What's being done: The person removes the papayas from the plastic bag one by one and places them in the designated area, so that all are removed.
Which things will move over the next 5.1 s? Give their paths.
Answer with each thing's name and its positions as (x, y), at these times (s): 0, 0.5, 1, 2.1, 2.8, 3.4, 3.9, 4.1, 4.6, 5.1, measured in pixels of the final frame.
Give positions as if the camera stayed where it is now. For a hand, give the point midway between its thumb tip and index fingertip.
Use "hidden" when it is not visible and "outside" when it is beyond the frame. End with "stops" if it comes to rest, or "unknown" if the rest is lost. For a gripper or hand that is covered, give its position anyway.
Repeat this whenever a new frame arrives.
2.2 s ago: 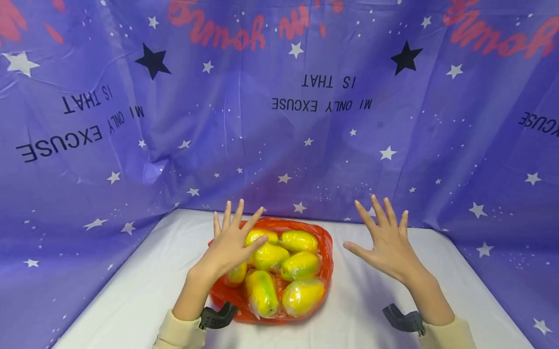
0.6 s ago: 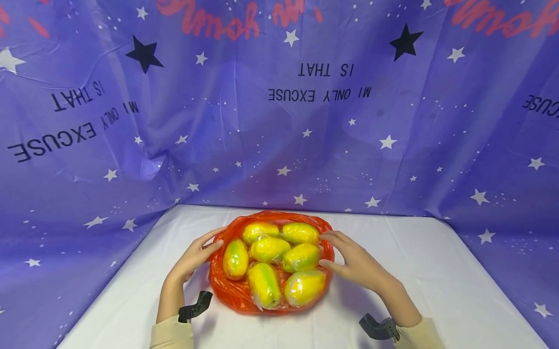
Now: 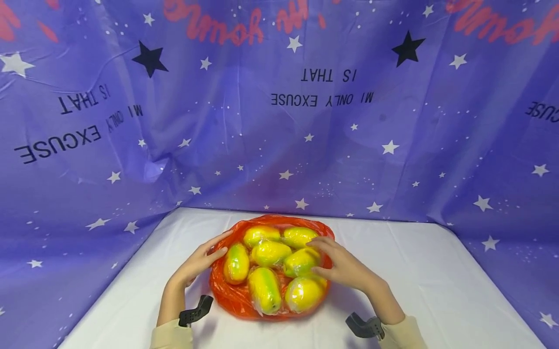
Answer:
plastic-wrapped yellow-green papaya: (300, 262) (300, 262) (299, 264) (297, 261) (300, 257) (308, 250) (311, 247) (312, 247) (319, 241) (327, 237)
right hand: (308, 259) (304, 262) (301, 263) (299, 259) (303, 255) (309, 248) (312, 244) (312, 245) (321, 239) (330, 235)

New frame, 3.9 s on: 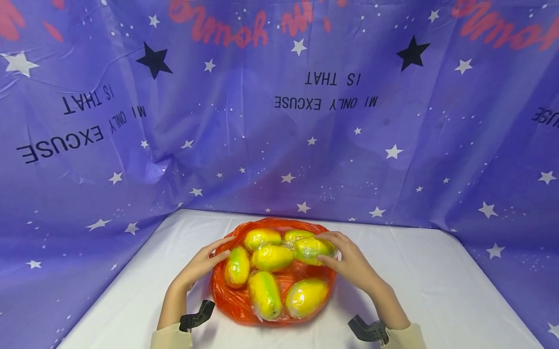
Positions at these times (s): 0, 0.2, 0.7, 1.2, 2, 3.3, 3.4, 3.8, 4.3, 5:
plastic-wrapped yellow-green papaya: (314, 251) (314, 251) (321, 245) (329, 241) (352, 245) (360, 253) stops
right hand: (314, 249) (314, 249) (323, 243) (332, 240) (356, 241) (366, 247) (366, 248) (366, 251) (367, 250) (370, 249)

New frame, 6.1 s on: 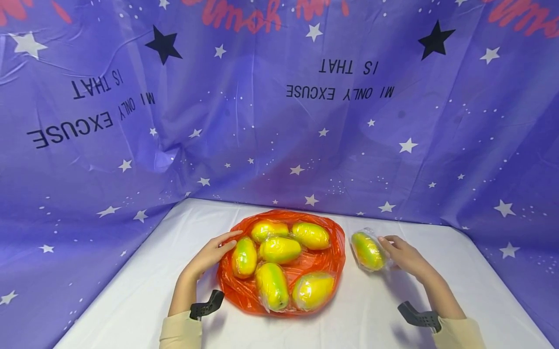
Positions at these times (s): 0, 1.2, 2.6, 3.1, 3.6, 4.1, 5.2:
right hand: (382, 240) (356, 245) (308, 259) (297, 262) (286, 266) (276, 272) (268, 277)

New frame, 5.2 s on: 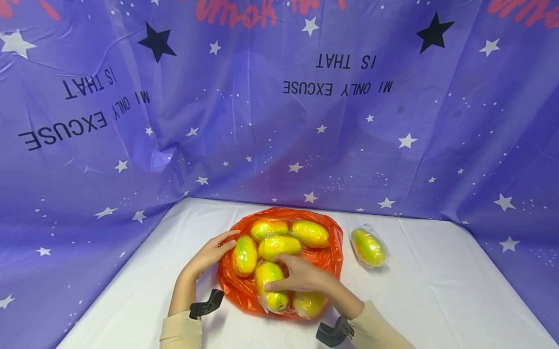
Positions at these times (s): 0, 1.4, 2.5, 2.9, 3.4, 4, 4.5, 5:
plastic-wrapped yellow papaya with a green stripe: (272, 286) (270, 284) (276, 269) (287, 264) (298, 261) (315, 257) (331, 253) (348, 246)
right hand: (267, 275) (268, 272) (278, 258) (289, 253) (301, 250) (318, 245) (337, 242) (356, 238)

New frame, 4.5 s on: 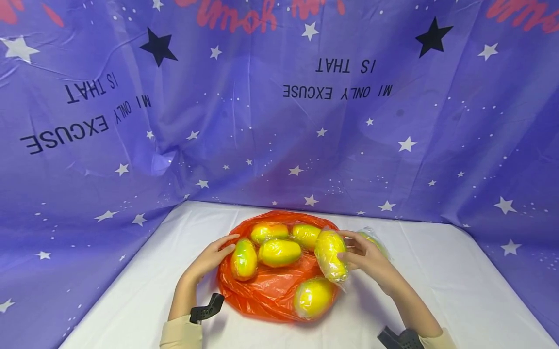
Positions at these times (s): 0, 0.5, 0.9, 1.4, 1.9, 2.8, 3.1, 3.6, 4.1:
plastic-wrapped yellow papaya with a green stripe: (332, 256) (349, 249) (366, 245) (383, 239) (398, 238) (404, 243) (405, 246) (403, 250) (401, 255)
right hand: (337, 245) (356, 241) (374, 235) (394, 228) (409, 230) (416, 238) (417, 239) (413, 241) (410, 246)

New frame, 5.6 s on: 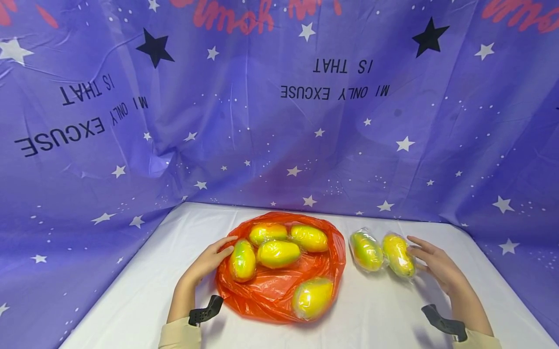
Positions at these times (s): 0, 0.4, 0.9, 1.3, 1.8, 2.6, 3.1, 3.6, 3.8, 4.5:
right hand: (408, 245) (411, 242) (408, 238) (401, 234) (379, 236) (337, 247) (312, 250) (295, 248) (291, 246) (286, 246)

